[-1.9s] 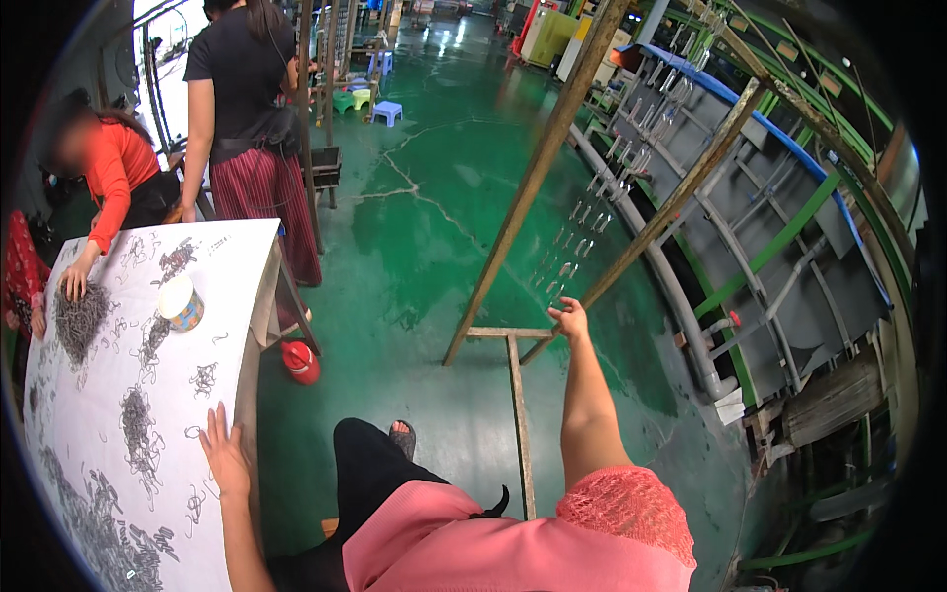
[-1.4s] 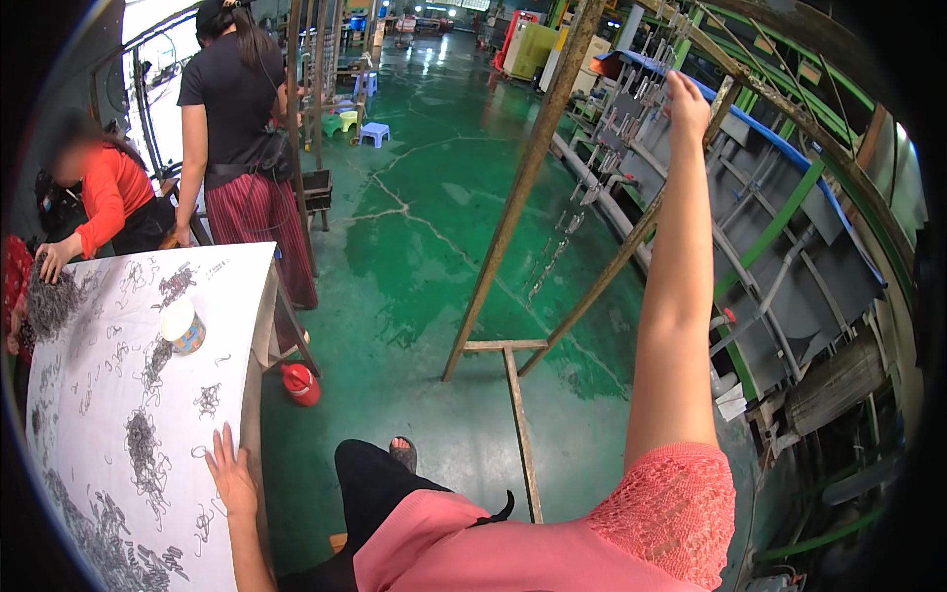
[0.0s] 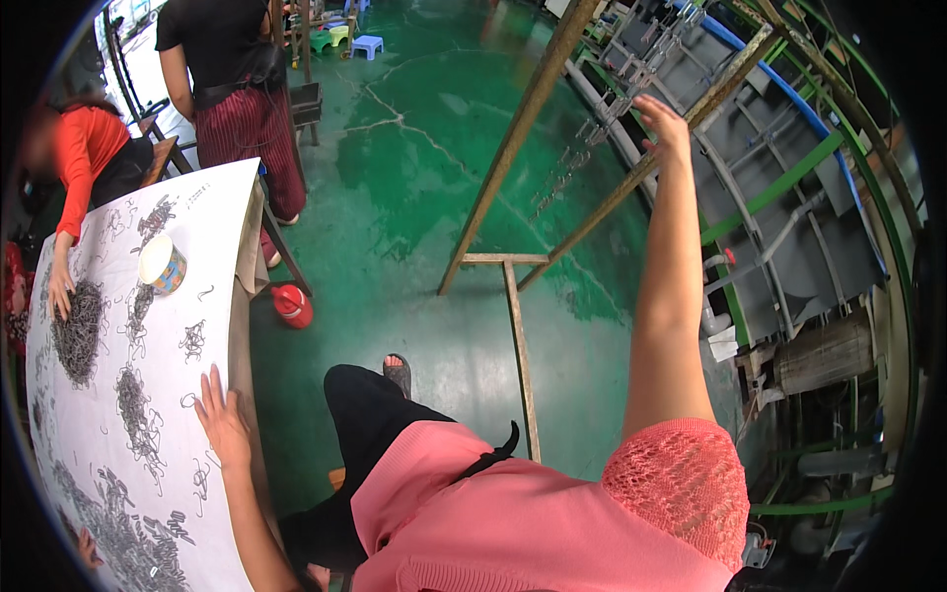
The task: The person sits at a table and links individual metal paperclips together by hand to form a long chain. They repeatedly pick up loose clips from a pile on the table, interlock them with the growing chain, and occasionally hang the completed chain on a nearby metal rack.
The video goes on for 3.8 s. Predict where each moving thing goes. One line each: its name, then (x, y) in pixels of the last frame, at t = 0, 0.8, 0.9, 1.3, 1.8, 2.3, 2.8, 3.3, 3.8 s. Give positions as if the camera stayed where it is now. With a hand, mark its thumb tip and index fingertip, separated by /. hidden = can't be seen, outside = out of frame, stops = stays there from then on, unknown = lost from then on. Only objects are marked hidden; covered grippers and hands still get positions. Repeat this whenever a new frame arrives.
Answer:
metal clip on long wire hook: hidden hidden hidden hidden hidden hidden (559, 202) (564, 209) (455, 285)
left hand: (230, 404)/(232, 402) (229, 404)/(231, 399) (228, 404)/(230, 400) (227, 406)/(229, 401) (226, 407)/(228, 400) (227, 406)/(228, 400) (227, 407)/(228, 400) (260, 368)/(253, 354) (448, 305)/(433, 271)
right hand: (638, 98)/(642, 95) (599, 167)/(606, 162) (591, 171)/(596, 167) (589, 166)/(591, 164) (564, 200)/(573, 200) (559, 198)/(567, 196) (559, 200)/(564, 200) (568, 209)/(572, 208) (468, 278)/(467, 272)

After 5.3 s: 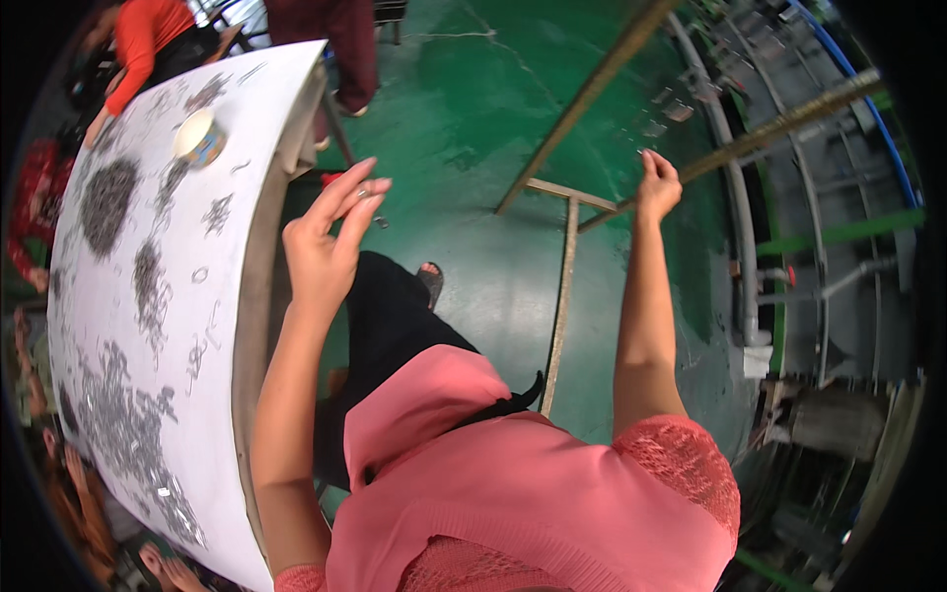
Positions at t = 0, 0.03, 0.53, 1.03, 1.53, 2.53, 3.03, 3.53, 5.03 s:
metal clip on long wire hook: (367, 195) (364, 192) (277, 165) (233, 180) (238, 185) (259, 177) (260, 179) (225, 170) (187, 223)
small metal clip link: (642, 152) (638, 153) (406, 189) (286, 227) (278, 231) (307, 212) (303, 212) (246, 213) (242, 244)
small metal clip link: hidden hidden hidden hidden hidden (628, 136) (633, 145) (529, 164) (275, 259)
left hand: (372, 200)/(370, 165) (369, 197)/(368, 162) (275, 171)/(273, 133) (227, 183)/(219, 145) (235, 190)/(229, 154) (263, 180)/(257, 148) (262, 186)/(254, 153) (223, 174)/(220, 144) (186, 213)/(177, 176)
right hand: (644, 153)/(647, 153) (641, 154)/(644, 154) (413, 196)/(414, 186) (295, 236)/(300, 228) (301, 241)/(305, 217) (629, 137)/(633, 138) (630, 148)/(634, 150) (526, 170)/(529, 169) (538, 126)/(543, 123)

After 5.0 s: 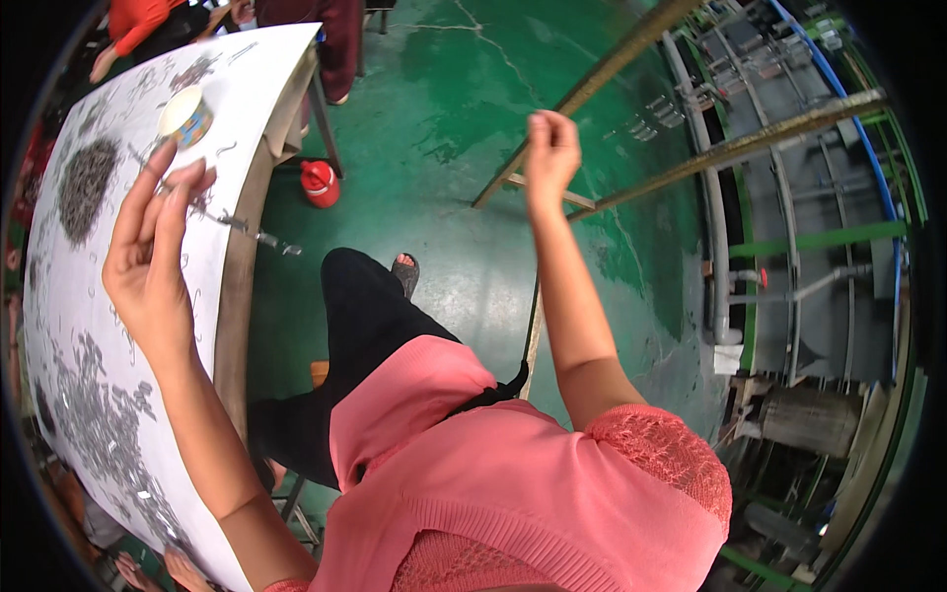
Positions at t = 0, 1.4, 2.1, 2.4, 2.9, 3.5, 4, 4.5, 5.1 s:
metal clip on long wire hook: (180, 198) (193, 175) (134, 214) (96, 245) (76, 284) (71, 301) (68, 313) (118, 292) hidden
small metal clip link: (240, 225) (256, 202) (167, 254) (133, 290) (120, 330) (119, 349) (117, 356) (155, 340) hidden
small metal clip link: (275, 243) (302, 217) (189, 283) (156, 324) (151, 358) (149, 382) (145, 386) (179, 369) hidden
small metal clip link: hidden (617, 142) (291, 249) (237, 261) (231, 279) (226, 294) (231, 281) (197, 391) hidden
left hand: (182, 187)/(173, 146) (194, 171)/(186, 135) (69, 147)/(70, 104) unknown
right hand: (538, 123)/(542, 121) (620, 139)/(620, 141) (299, 249)/(302, 244) (246, 266)/(247, 263) (235, 281)/(234, 275) (231, 292)/(231, 286) (235, 280)/(235, 274) (264, 273)/(261, 254) (214, 337)/(211, 331)

